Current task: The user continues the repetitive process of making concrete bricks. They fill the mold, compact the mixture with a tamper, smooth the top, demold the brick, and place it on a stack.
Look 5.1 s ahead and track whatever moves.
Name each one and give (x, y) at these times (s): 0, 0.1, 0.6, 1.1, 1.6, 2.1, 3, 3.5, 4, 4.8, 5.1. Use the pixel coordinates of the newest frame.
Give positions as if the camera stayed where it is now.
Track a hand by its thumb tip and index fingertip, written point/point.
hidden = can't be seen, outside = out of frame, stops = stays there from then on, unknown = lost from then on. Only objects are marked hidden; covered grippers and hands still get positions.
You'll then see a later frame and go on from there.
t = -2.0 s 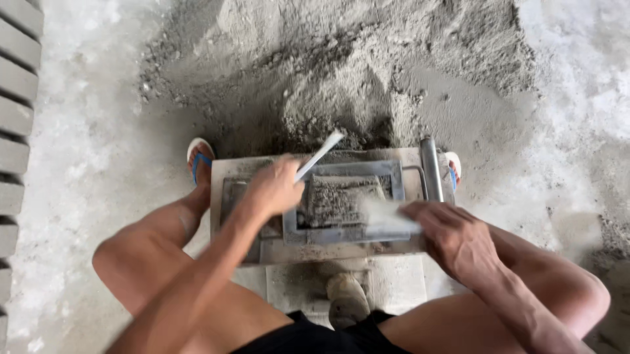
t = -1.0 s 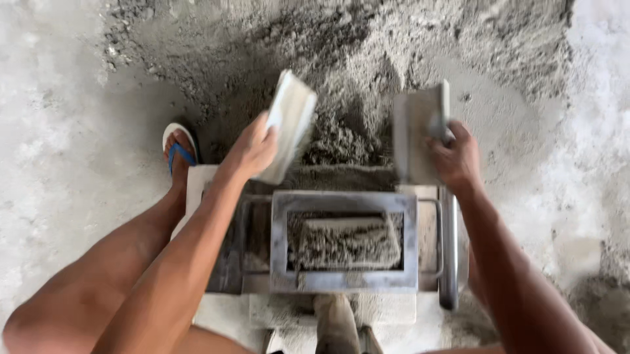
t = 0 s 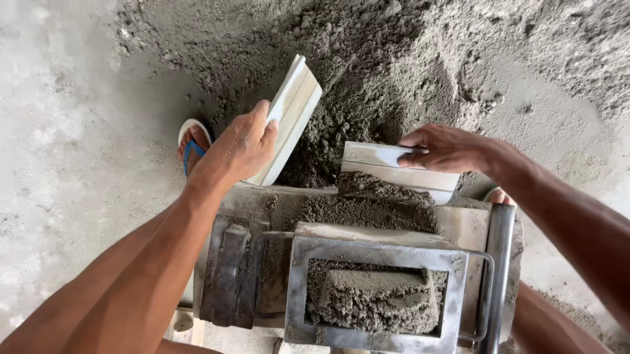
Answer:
pale rectangular scraper board: (285, 120) (288, 122) (277, 144) (354, 245) (336, 262) (392, 319) (335, 281) (399, 335) (246, 257) (354, 131) (354, 131)
pale rectangular scraper board: (400, 174) (412, 177) (395, 195) (383, 304) (496, 311) (384, 328) (445, 288) (381, 347) (506, 315) (409, 131) (409, 131)
left hand: (271, 131)/(270, 128) (267, 133)/(271, 132) (266, 164)/(260, 155) (316, 302)/(322, 266) (318, 332)/(316, 292) (348, 337)/(379, 314) outside/(322, 308) (351, 343)/(391, 324) (244, 283)/(238, 279) (304, 161)/(290, 169) (259, 244)/(256, 238)
right hand: (405, 166)/(399, 158) (409, 169)/(402, 162) (395, 195)/(387, 184) (446, 334)/(401, 313) outside/(483, 343) outside outside/(458, 328) outside (496, 328)/(496, 353) (478, 190)/(478, 196) (484, 305)/(480, 287)

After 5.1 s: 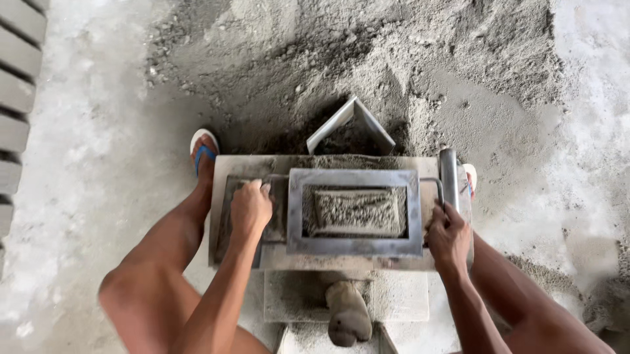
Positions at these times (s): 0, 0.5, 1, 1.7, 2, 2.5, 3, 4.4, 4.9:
wooden tamper block with handle: hidden hidden (181, 339) (136, 227) (348, 202) (379, 203) (374, 210) (351, 206) (350, 208)
steel pipe: (451, 202) (451, 202) (451, 202) (451, 202) (451, 202) (463, 208) (567, 191) (429, 239) (470, 214)
left hand: (267, 193)/(264, 195) (183, 195)/(186, 189) (207, 326)/(182, 319) (173, 225)/(152, 186) (388, 226)/(358, 193) (431, 234)/(407, 195) (424, 237)/(402, 194) (324, 248)/(323, 189) (323, 247)/(320, 189)
right hand: (440, 214)/(438, 208) (337, 173)/(335, 175) (152, 305)/(155, 298) (318, 186)/(324, 159) (463, 202)/(472, 190) (450, 200)/(473, 195) (555, 170)/(541, 168) (425, 241)/(395, 262) (444, 250)/(411, 243)

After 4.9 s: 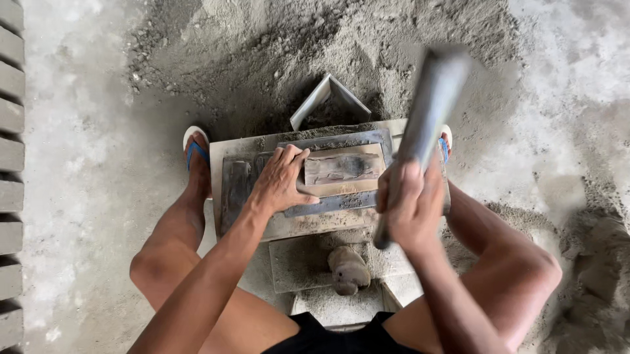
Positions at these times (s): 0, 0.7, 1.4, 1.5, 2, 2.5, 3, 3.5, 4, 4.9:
wooden tamper block with handle: (335, 172) (341, 172) (195, 184) (126, 221) (186, 248) hidden hidden hidden hidden hidden
steel pipe: (418, 148) (407, 183) (392, 190) (392, 190) (402, 178) (410, 167) (424, 175) stops
thin flat metal plate: hidden hidden hidden hidden hidden hidden hidden (556, 274) (558, 320) (597, 312)
left hand: (317, 208)/(308, 160) (366, 194)/(352, 163) (228, 198)/(209, 163) (164, 233)/(135, 201) (207, 249)/(188, 233) (326, 158)/(316, 131) (357, 212)/(340, 182) (577, 179)/(568, 161) (599, 283)/(569, 276) outside/(611, 247)
right hand: (401, 175)/(381, 179) (434, 187)/(431, 197) (233, 184)/(209, 159) (160, 216)/(135, 198) (169, 228)/(147, 219) (391, 185)/(407, 166) (349, 165)/(355, 135) (589, 255)/(599, 255) (529, 322)/(529, 330) (567, 311)/(568, 324)

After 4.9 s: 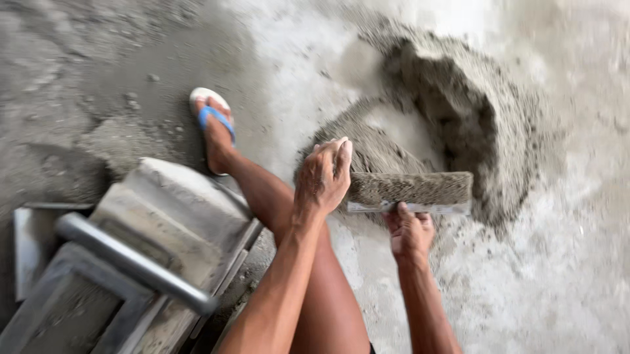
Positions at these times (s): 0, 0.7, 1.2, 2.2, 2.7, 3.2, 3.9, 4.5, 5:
thin flat metal plate: (409, 193) (63, 350) outside (48, 285) (23, 301) (38, 344) outside (22, 283) (42, 314)
left hand: (346, 146)/(345, 151) outside outside outside outside outside outside outside outside
right hand: (401, 203)/(412, 211) (113, 347)/(125, 327) (43, 253)/(51, 245) (80, 276)/(83, 238) (55, 286)/(69, 263) (65, 336)/(100, 314) outside/(75, 296) (54, 284)/(69, 259) (76, 317)/(99, 293)

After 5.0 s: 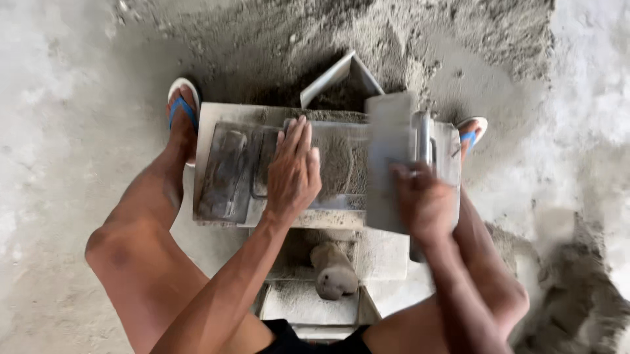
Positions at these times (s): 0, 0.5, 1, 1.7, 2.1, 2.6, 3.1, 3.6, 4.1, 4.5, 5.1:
steel pipe: (420, 187) (420, 187) (420, 187) (420, 187) (420, 187) (420, 187) (420, 187) (420, 187) (420, 187) (415, 201) (418, 199)
thin flat metal plate: (391, 163) (291, 183) (533, 227) (505, 336) (526, 326) hidden hidden hidden hidden hidden hidden
dark metal press plate with handle: (225, 173) (225, 173) (225, 173) (225, 173) (225, 173) (225, 173) (207, 171) (174, 94) (180, 134) (340, 177) (341, 177)
left hand: (315, 162)/(311, 136) (284, 166)/(293, 132) (471, 142)/(479, 144) (591, 300)/(571, 300) (540, 239)/(535, 240) (240, 172)/(235, 161) (227, 160)/(194, 157) (212, 119)/(201, 91) (212, 141)/(188, 113) (363, 202)/(357, 168) (374, 202)/(368, 167)
right hand: (392, 185)/(404, 186) (297, 210)/(297, 200) (531, 245)/(521, 235) (509, 347)/(514, 332) (554, 312)/(559, 301) (303, 185)/(301, 181) (267, 170)/(265, 172) (278, 119)/(273, 123) (443, 199)/(436, 197) (435, 210)/(422, 213) (440, 208)/(434, 199)

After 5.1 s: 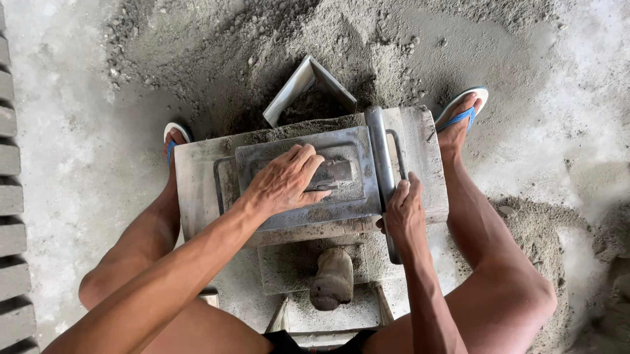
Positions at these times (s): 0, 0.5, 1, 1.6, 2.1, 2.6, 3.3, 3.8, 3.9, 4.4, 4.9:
steel pipe: (386, 185) (387, 195) (303, 218) (308, 231) (317, 229) (315, 186) (304, 234) (322, 234) (328, 225) (291, 235) (314, 220)
dark metal press plate with handle: (307, 178) (305, 175) (292, 188) (291, 190) (297, 183) (294, 199) (290, 190) (292, 191) (293, 187) (290, 197) (294, 183)
left hand: (331, 199)/(322, 166) (335, 200)/(330, 158) (288, 224)/(272, 169) (282, 225)/(266, 172) (285, 225)/(268, 172) (282, 228)/(263, 175) (280, 227)/(261, 174) (279, 226)/(260, 175) (279, 226)/(261, 175) (274, 226)/(260, 178) (279, 222)/(263, 174)
right hand: (403, 191)/(404, 181) (382, 173)/(390, 159) (277, 194)/(288, 209) (284, 225)/(303, 219) (297, 206)/(303, 228) (283, 230)/(287, 224) (284, 214)/(296, 233) (296, 214)/(309, 235) (310, 210)/(315, 235) (285, 239)/(272, 245) (295, 203)/(305, 227)

